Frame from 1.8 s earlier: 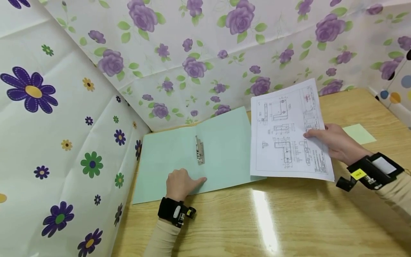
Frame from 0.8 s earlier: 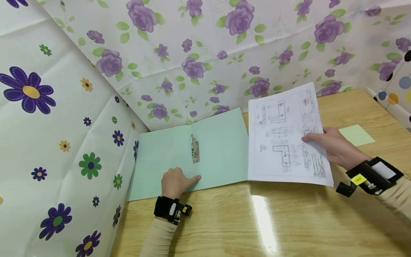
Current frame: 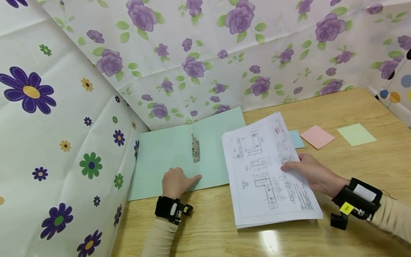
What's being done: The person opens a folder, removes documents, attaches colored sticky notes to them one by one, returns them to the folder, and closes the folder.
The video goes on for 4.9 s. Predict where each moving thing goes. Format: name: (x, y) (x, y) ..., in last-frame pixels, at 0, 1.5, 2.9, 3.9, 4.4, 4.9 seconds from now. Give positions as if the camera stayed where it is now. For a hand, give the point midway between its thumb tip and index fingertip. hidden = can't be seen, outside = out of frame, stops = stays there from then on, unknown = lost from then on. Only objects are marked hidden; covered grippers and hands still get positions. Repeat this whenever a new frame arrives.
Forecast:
stack of white technical drawings: (266, 171) (259, 186) stops
right hand: (275, 160) (267, 175) (293, 159) (322, 154) (344, 138) (345, 133)

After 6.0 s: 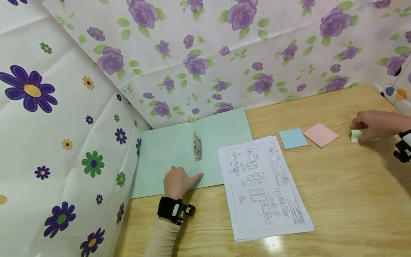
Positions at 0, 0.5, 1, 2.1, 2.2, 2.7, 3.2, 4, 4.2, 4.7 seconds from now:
light green sticky note pad: (356, 135) (358, 133) (360, 131) (341, 116) (341, 116) (321, 122) (308, 124) (288, 131) (283, 132) (273, 136)
left hand: (192, 178) (192, 178) (192, 177) (193, 165) (194, 165) (212, 153) (226, 151) (243, 146) (248, 145) (259, 142)

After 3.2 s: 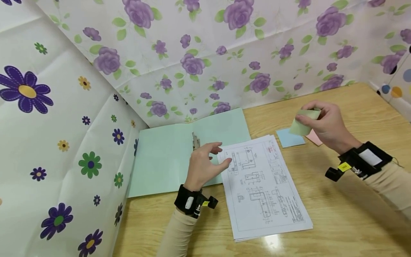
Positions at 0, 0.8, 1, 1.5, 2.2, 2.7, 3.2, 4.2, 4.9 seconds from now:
light green sticky note pad: (304, 123) (285, 130) (279, 131) (270, 136) (270, 136) (270, 136) (253, 136) (247, 133) (252, 134)
left hand: (224, 150) (240, 145) (246, 144) (256, 141) (257, 142) (257, 142) (241, 141) (236, 139) (244, 142)
right hand: (293, 117) (274, 124) (269, 126) (260, 129) (259, 130) (259, 128) (273, 116) (265, 130) (256, 135)

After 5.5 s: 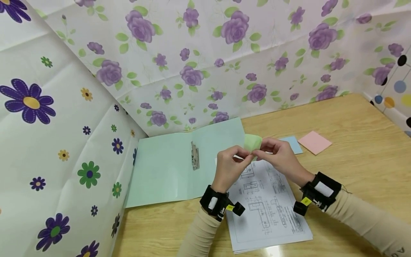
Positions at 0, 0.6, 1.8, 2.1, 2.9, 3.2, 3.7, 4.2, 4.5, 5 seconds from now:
light green sticky note pad: (252, 143) (254, 146) (247, 146) (245, 146) (227, 156) (216, 175) (207, 207) (206, 219) (203, 225) (201, 224)
left hand: (249, 155) (251, 160) (235, 151) (232, 151) (214, 161) (203, 178) (194, 202) (193, 213) (191, 218) (190, 218)
right hand: (251, 150) (252, 148) (260, 143) (261, 143) (269, 140) (268, 143) (268, 145) stops

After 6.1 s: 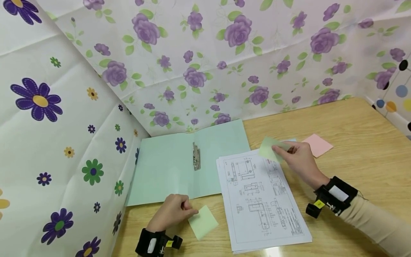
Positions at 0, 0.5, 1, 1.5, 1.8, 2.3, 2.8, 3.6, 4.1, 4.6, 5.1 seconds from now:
single light green sticky note: (272, 148) (267, 150) (266, 151) (264, 153) (260, 157) (254, 160) (255, 161) (255, 166) (258, 172) (256, 175) (253, 185)
left hand: (191, 210) (198, 196) (206, 195) (217, 182) (226, 178) (241, 169) (244, 169) (241, 177) (242, 181) (236, 176) (232, 181)
right hand: (269, 148) (268, 148) (271, 148) (268, 151) (264, 154) (257, 157) (258, 159) (272, 142) (261, 154) (259, 168) (257, 179)

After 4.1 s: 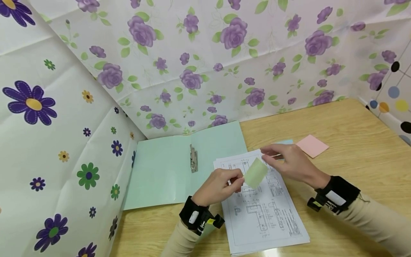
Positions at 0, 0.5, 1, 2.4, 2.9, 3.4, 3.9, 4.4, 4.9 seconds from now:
single light green sticky note: (256, 173) (254, 176) (251, 186) (251, 201) (252, 202) (252, 202) (246, 204) (250, 202) (251, 202)
left hand: (240, 182) (233, 178) (230, 182) (231, 192) (231, 194) (231, 193) (231, 193) (231, 193) (239, 190)
right hand: (258, 155) (256, 169) (254, 180) (257, 193) (257, 194) (254, 193) (244, 202) (252, 201) (255, 201)

